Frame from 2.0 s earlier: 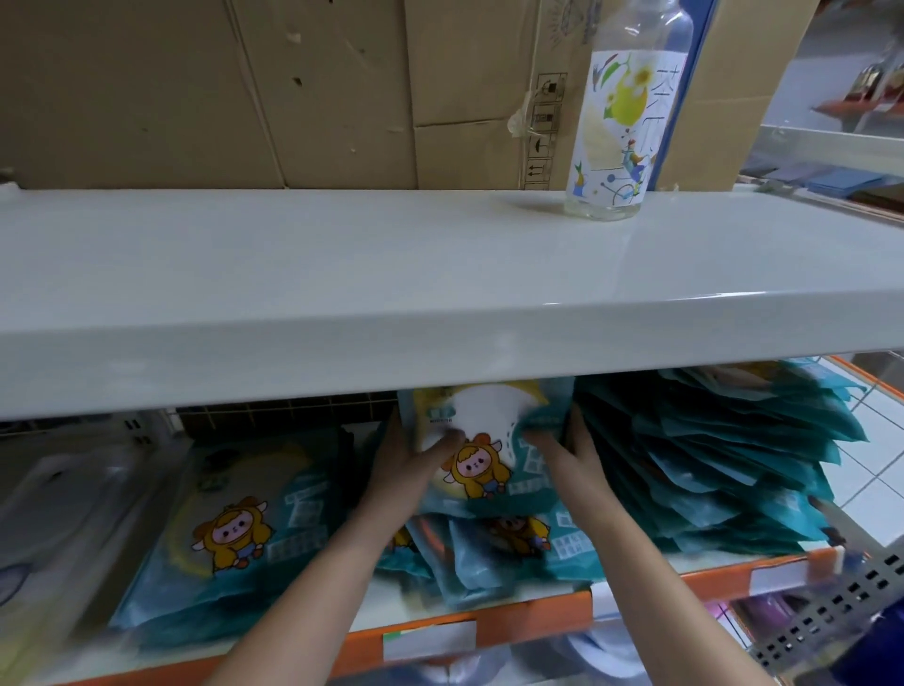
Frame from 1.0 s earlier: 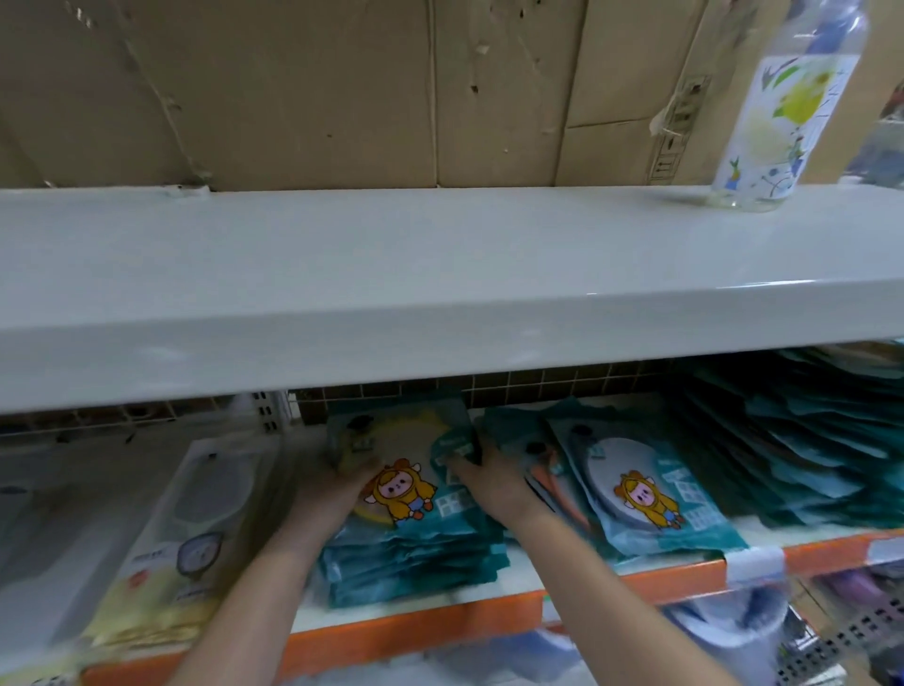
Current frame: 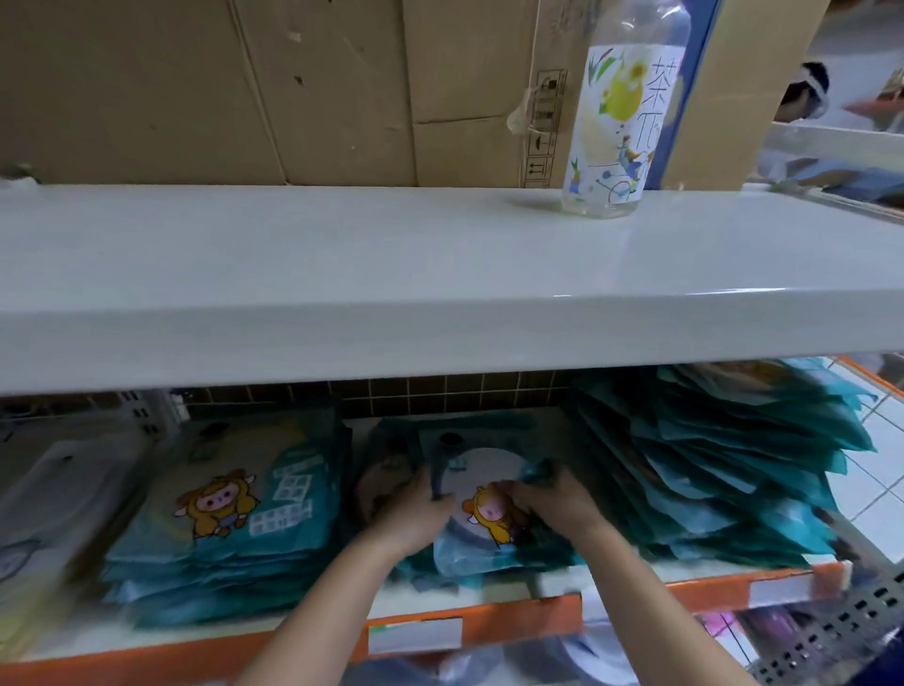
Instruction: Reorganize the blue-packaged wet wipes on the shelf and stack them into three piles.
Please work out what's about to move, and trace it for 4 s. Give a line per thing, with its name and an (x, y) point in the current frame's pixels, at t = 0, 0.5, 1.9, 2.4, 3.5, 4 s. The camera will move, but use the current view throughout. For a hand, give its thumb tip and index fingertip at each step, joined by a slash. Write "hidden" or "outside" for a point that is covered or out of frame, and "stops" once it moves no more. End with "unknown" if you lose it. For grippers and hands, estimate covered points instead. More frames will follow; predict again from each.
teal wipe packs with gray ring print: (487, 498) (507, 491) (434, 442) (214, 460) (241, 465) (241, 465)
teal wipe packs with gray ring print: hidden hidden (467, 516) (467, 516) (467, 516) (475, 498)
left hand: (456, 490)/(453, 463) (430, 471)/(431, 489) (414, 422)/(362, 401) (217, 439)/(193, 451) (241, 396)/(218, 389) (461, 485)/(454, 490)
right hand: (497, 487)/(533, 475) (514, 482)/(549, 465) (486, 408)/(501, 380) (296, 442)/(310, 424) (425, 447)/(434, 445) (536, 469)/(553, 465)

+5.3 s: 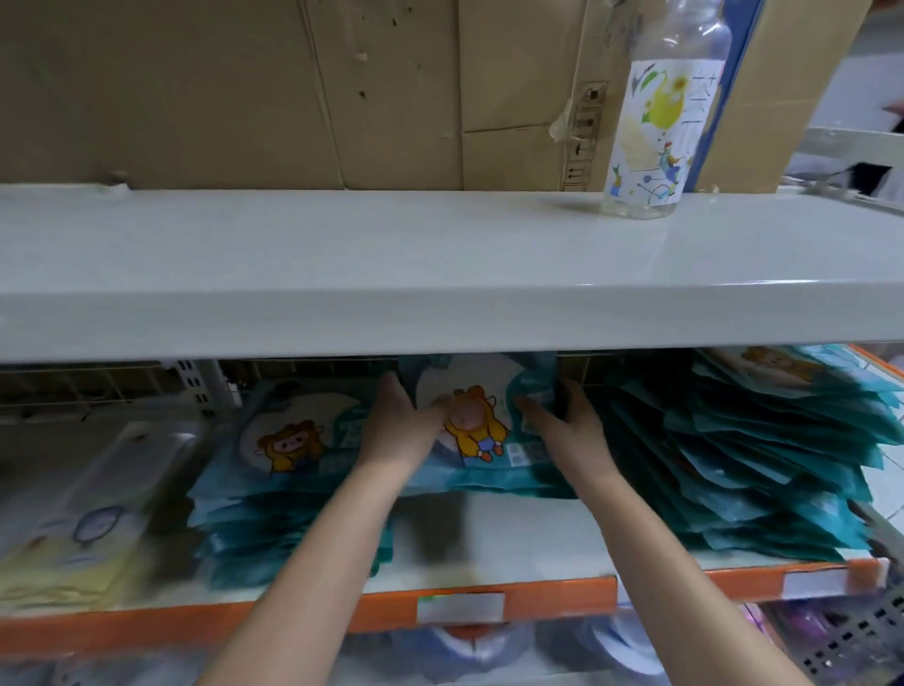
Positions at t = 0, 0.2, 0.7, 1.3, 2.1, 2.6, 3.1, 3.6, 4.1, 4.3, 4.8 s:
teal wipe packs with gray ring print: (477, 421) (378, 408) (296, 425) stops
teal wipe packs with orange ring print: (780, 368) (780, 368) (780, 368) (780, 368) (746, 368) (766, 383) (759, 384) (639, 409) (527, 445) (528, 445) (510, 484)
left hand: (448, 389)/(402, 370) (351, 368)/(322, 368) (266, 413)/(247, 410) (317, 375)/(291, 366) (751, 335)/(722, 341) (737, 363)/(719, 367) (715, 374)/(707, 366) (592, 367)/(563, 359) (519, 460)/(452, 434) (522, 456)/(459, 429) (510, 476)/(475, 453)
right hand: (518, 395)/(536, 377) (423, 381)/(428, 379) (339, 418)/(368, 407) (449, 400)/(449, 388) (800, 355)/(836, 362) (811, 358)/(834, 377) (793, 364)/(836, 364) (672, 380)/(678, 348) (556, 478)/(564, 432) (555, 470)/(565, 437) (553, 485)/(564, 459)

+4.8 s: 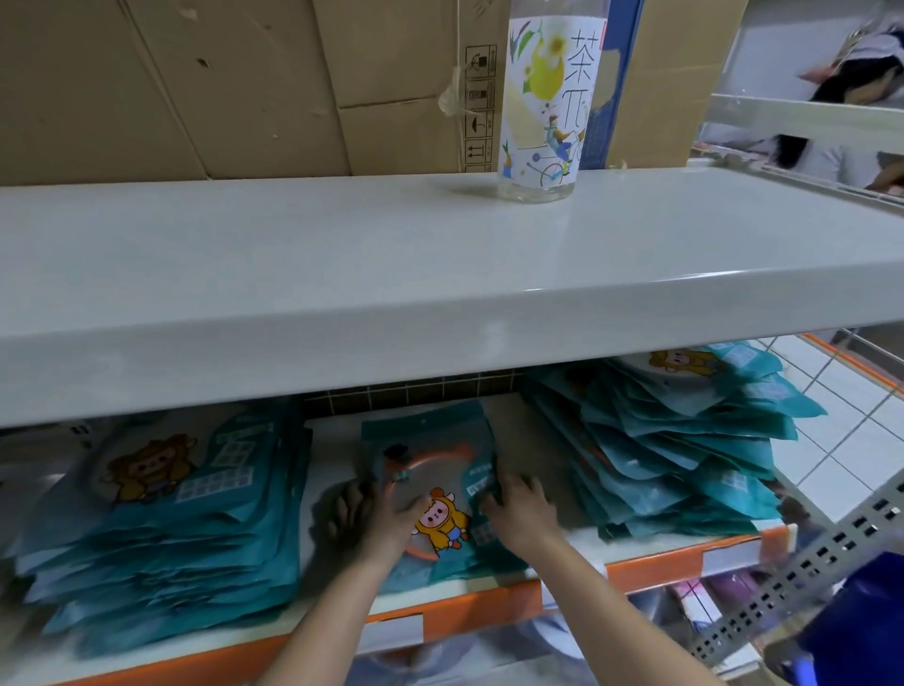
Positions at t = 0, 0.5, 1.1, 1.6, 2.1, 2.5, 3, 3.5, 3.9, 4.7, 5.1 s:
teal wipe packs with orange ring print: (435, 495) (467, 513) (467, 513) (467, 513) (467, 513) (467, 513) (467, 513) hidden hidden hidden hidden
teal wipe packs with gray ring print: (685, 371) (685, 371) (679, 364) (692, 362) (649, 381) (481, 426) (461, 458) (454, 455) (447, 488) (490, 512) (490, 512)
left hand: (440, 483)/(406, 460) (443, 465)/(409, 464) (639, 347)/(634, 389) (639, 365)/(644, 383) (593, 380)/(577, 369) (459, 436)/(436, 415) (442, 473)/(416, 458) (426, 463)/(403, 454) (422, 480)/(376, 479) (627, 365)/(621, 387) (650, 380)/(616, 377)
right hand: (487, 487)/(500, 457) (511, 446)/(513, 426) (751, 346)/(758, 376) (727, 350)/(738, 372) (681, 353)/(686, 337) (517, 453)/(534, 397) (498, 473)/(509, 432) (502, 447)/(507, 418) (484, 476)/(506, 456) (736, 371)/(746, 381) (726, 377)/(737, 387)

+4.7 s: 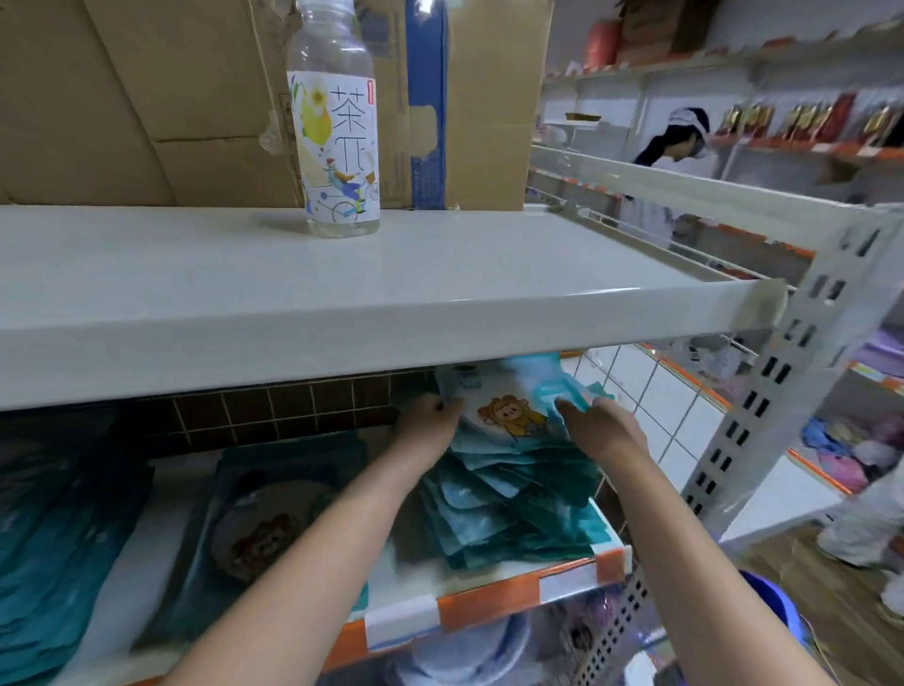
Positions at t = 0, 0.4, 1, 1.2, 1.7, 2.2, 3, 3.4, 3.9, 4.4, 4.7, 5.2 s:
teal wipe packs with gray ring print: (508, 407) (515, 409) (405, 420) (325, 455) (256, 469) (269, 507) (278, 517) stops
teal wipe packs with orange ring print: hidden hidden (508, 419) (508, 419) (508, 419) (508, 419) (500, 413) (493, 413) (483, 463) (467, 444) (483, 439) (510, 443)
left hand: (461, 392)/(463, 414) (487, 406)/(464, 404) (373, 402)/(368, 401) (299, 450)/(284, 430) (249, 495)/(211, 453) (266, 512)/(235, 496) (358, 425)/(336, 417) (455, 440)/(448, 441) (437, 407)/(392, 383) (421, 413)/(417, 410) (434, 420)/(420, 428) (478, 423)/(473, 431)
right hand: (564, 396)/(581, 405) (555, 402)/(568, 411) (444, 371)/(462, 366) (371, 438)/(388, 401) (316, 482)/(340, 436) (320, 502)/(346, 482) (406, 389)/(399, 387) (530, 423)/(566, 422) (524, 427)/(517, 399) (556, 398)/(560, 403) (556, 411)/(593, 432) (529, 422)/(567, 436)

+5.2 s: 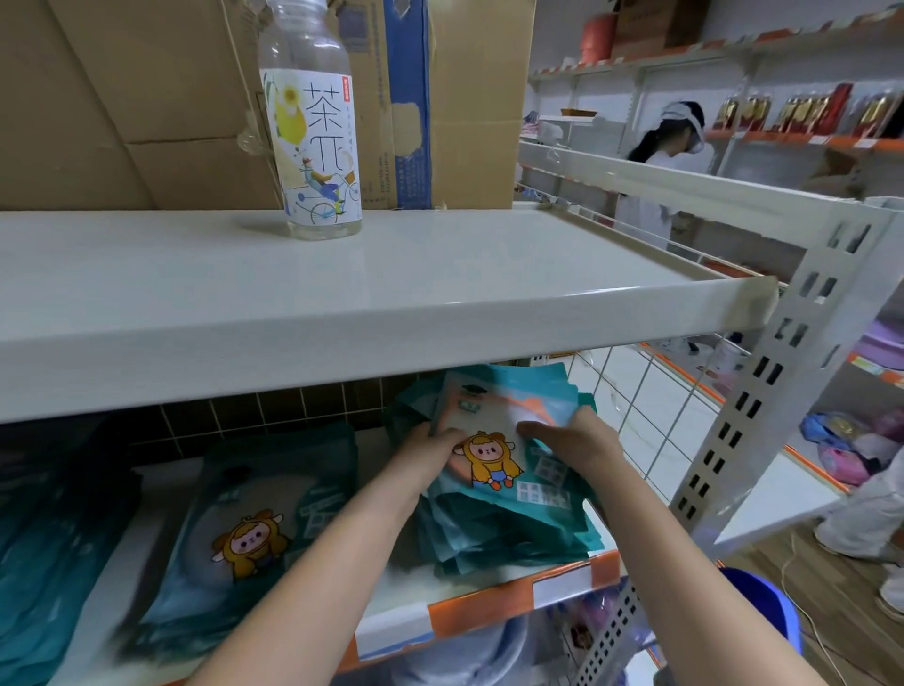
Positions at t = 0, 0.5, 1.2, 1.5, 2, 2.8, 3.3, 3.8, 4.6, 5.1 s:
teal wipe packs with orange ring print: (501, 446) (505, 443) (402, 441) (270, 457) (217, 484) (224, 510) (213, 513) (249, 523) stops
teal wipe packs with yellow ring print: (557, 421) (557, 421) (557, 421) (557, 421) (557, 421) (557, 421) (557, 421) (504, 429) (487, 432) (483, 415)
left hand: (466, 427)/(461, 434) (484, 432)/(457, 409) (363, 413)/(352, 402) (253, 424)/(242, 394) (238, 481)/(223, 446) (254, 492)/(241, 495) (249, 489)/(182, 473) (412, 434)/(402, 436) (467, 443)/(445, 435) (451, 414)/(433, 385)
right hand: (518, 424)/(558, 438) (520, 421)/(560, 413) (440, 394)/(460, 397) (327, 442)/(339, 403) (307, 458)/(320, 407) (309, 479)/(336, 478) (305, 479)/(321, 461) (530, 416)/(556, 422) (518, 444)/(535, 429) (528, 405)/(548, 363)

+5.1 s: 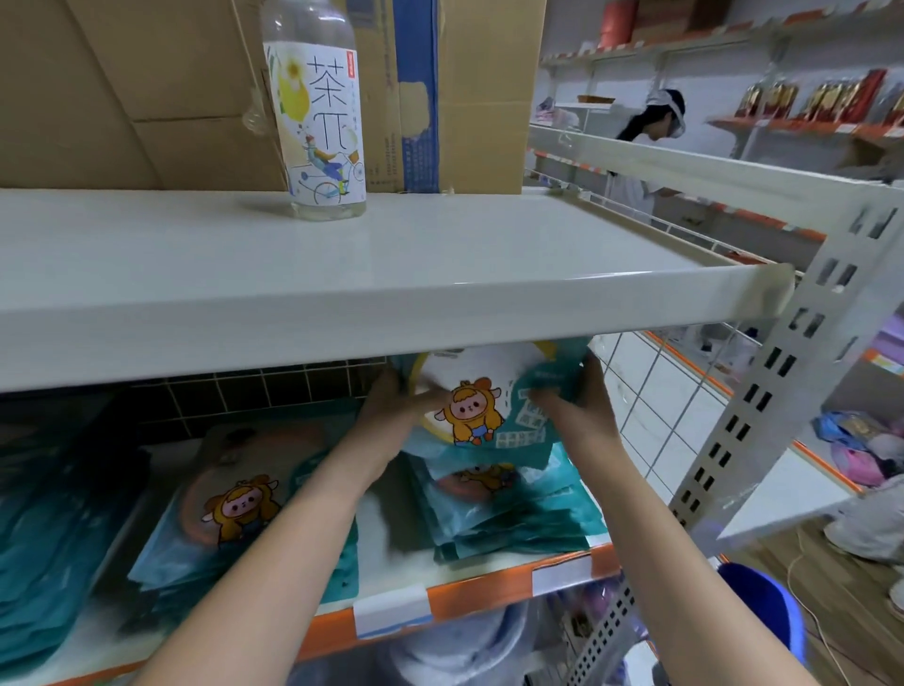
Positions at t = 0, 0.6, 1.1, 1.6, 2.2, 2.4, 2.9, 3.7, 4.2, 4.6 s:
teal wipe packs with yellow ring print: (483, 403) (471, 420) (336, 437) (255, 472) stops
teal wipe packs with orange ring print: (487, 484) (487, 484) (487, 484) (487, 484) (487, 484) (449, 449) (478, 443) (495, 418) (487, 424) (266, 442)
left hand: (451, 402)/(434, 373) (457, 412)/(426, 381) (312, 401)/(285, 395) (231, 456)/(226, 456) (374, 407)/(361, 386) (441, 435)/(432, 427) (459, 462)/(445, 459) (460, 422)/(448, 405) (460, 416)/(403, 374) (293, 406)/(272, 396)
right hand: (529, 395)/(551, 352) (510, 413)/(516, 389) (396, 407)/(401, 404) (310, 454)/(340, 449) (485, 414)/(497, 406) (532, 432)/(546, 438) (510, 456)/(534, 453) (523, 431)/(518, 397) (516, 422)/(526, 390) (361, 411)/(374, 394)

